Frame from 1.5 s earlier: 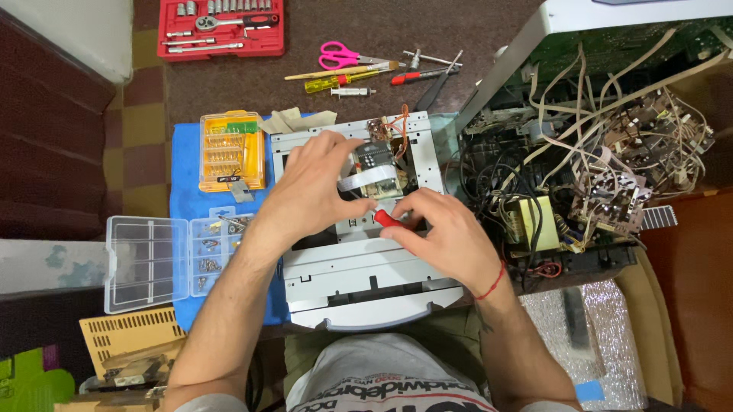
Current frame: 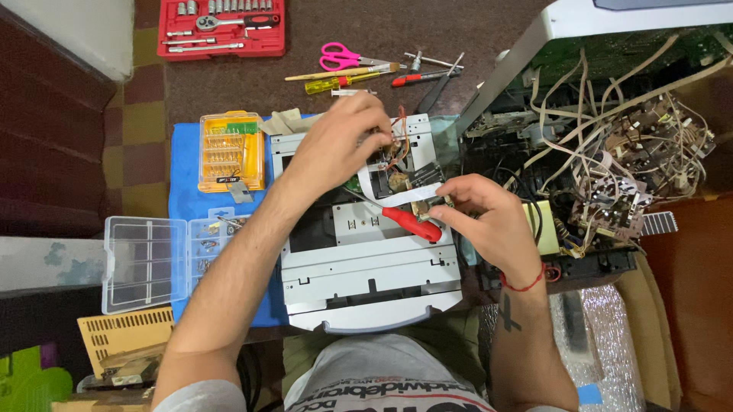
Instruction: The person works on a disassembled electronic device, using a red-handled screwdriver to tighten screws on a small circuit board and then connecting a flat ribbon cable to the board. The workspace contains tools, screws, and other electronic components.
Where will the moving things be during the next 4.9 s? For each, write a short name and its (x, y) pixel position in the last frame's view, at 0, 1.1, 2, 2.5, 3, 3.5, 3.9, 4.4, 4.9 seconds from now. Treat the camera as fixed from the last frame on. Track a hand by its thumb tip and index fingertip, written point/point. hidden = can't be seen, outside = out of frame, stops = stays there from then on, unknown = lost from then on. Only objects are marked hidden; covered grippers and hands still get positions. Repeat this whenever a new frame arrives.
small circuit board: (421, 187) (401, 158) (399, 163) stops
white flat ribbon cable: (396, 199) (372, 174) (381, 175) (387, 176) (388, 177) (388, 177) (384, 184) stops
left hand: (388, 136)/(390, 139) (335, 131)/(347, 138) (388, 197)/(378, 138) (389, 196)/(375, 142) (390, 197)/(378, 142) (391, 199)/(379, 143) (392, 199)/(374, 129) (389, 198)/(375, 131) (394, 199)/(375, 137)
right hand: (433, 212)/(438, 191) (408, 178)/(413, 160) (415, 191)/(411, 167) (451, 167)/(434, 158) (431, 186)/(423, 176) (419, 186)/(411, 155) (403, 190)/(400, 164) (403, 191)/(400, 160) (401, 188)/(406, 149)

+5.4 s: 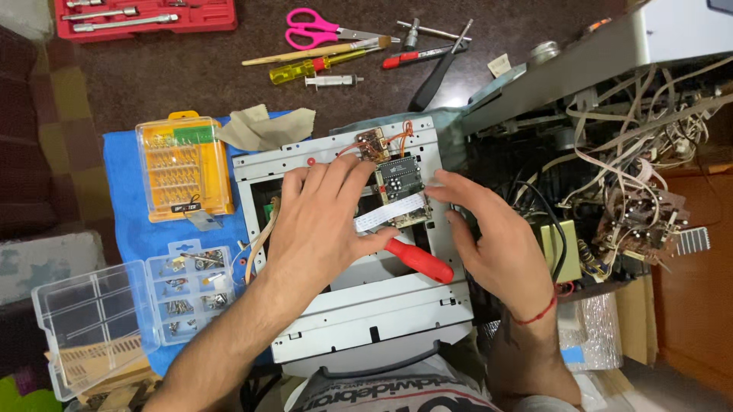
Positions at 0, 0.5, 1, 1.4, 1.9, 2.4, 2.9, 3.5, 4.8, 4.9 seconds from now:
left hand: (393, 233)/(370, 169) (391, 233)/(369, 167) (391, 233)/(370, 168) (397, 241)/(370, 166) (398, 275)/(384, 164) (252, 310)/(225, 256) (153, 345)/(154, 330) (222, 334)/(216, 326) (231, 302)/(224, 298) (230, 305)/(225, 308)
right hand: (452, 217)/(437, 177) (449, 217)/(437, 176) (439, 223)/(431, 179) (420, 231)/(425, 183) (450, 220)/(435, 192) (431, 271)/(409, 255) (258, 383)/(238, 355) (218, 338)/(210, 337) (227, 324)/(224, 327) (227, 324)/(226, 328)

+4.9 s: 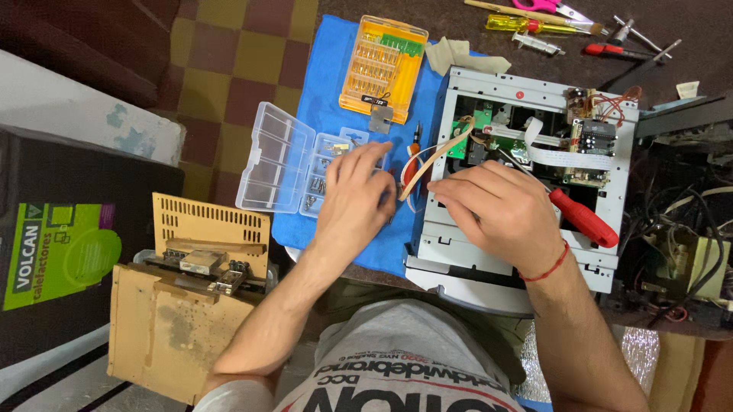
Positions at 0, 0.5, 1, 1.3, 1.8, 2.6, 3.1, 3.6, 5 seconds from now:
white flat ribbon cable: (561, 159) (561, 159) (561, 159) (561, 159) (561, 159) (561, 159) (561, 159) (561, 159) (579, 161)
small screw with red washer: hidden (393, 184) hidden hidden hidden (453, 208) (582, 213) (662, 196) (615, 189)
left hand: (389, 195)/(388, 195) (386, 187)/(390, 180) (380, 194)/(390, 190) (377, 211)/(389, 205) (373, 212)/(379, 198) (460, 210)/(459, 197) (577, 216)/(585, 207) (598, 188)/(642, 133) (576, 183)/(620, 123)
right hand: (441, 186)/(434, 191) (436, 192)/(431, 192) (437, 191)/(433, 193) (437, 193)/(432, 193) (440, 192)/(436, 195) (478, 209)/(473, 209) (600, 211)/(601, 217) (677, 195)/(675, 192) (635, 191)/(633, 188)

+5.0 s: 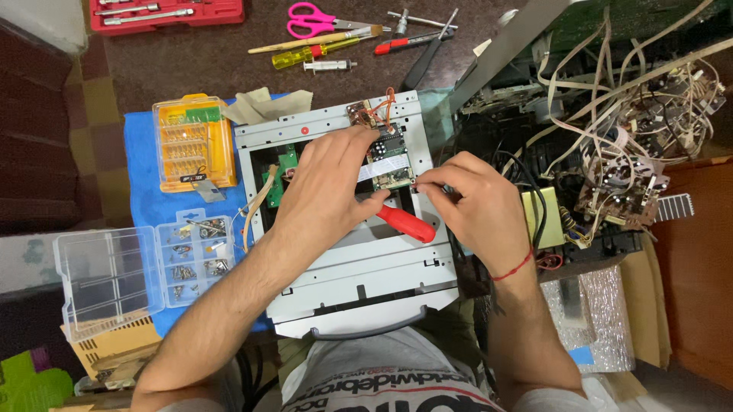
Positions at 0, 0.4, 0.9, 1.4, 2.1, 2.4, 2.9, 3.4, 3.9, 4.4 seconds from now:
white flat ribbon cable: (380, 168) (380, 168) (380, 168) (377, 169) (364, 175) (364, 176) (364, 176) (374, 171) stops
left hand: (378, 193)/(376, 132) (376, 194)/(376, 134) (377, 196)/(376, 133) (380, 202)/(374, 125) (351, 149)/(357, 90) (350, 143)/(354, 88) (347, 146)/(352, 89) (382, 201)/(377, 129) (374, 198)/(379, 134) (375, 197)/(377, 133)
right hand: (427, 182)/(420, 182) (426, 181)/(422, 181) (424, 182)/(422, 183) (421, 179)/(419, 182) (405, 182)/(400, 180) (403, 182)/(401, 181) (406, 182)/(402, 180) (433, 168)/(417, 164) (422, 170)/(408, 166) (424, 184)/(418, 164)

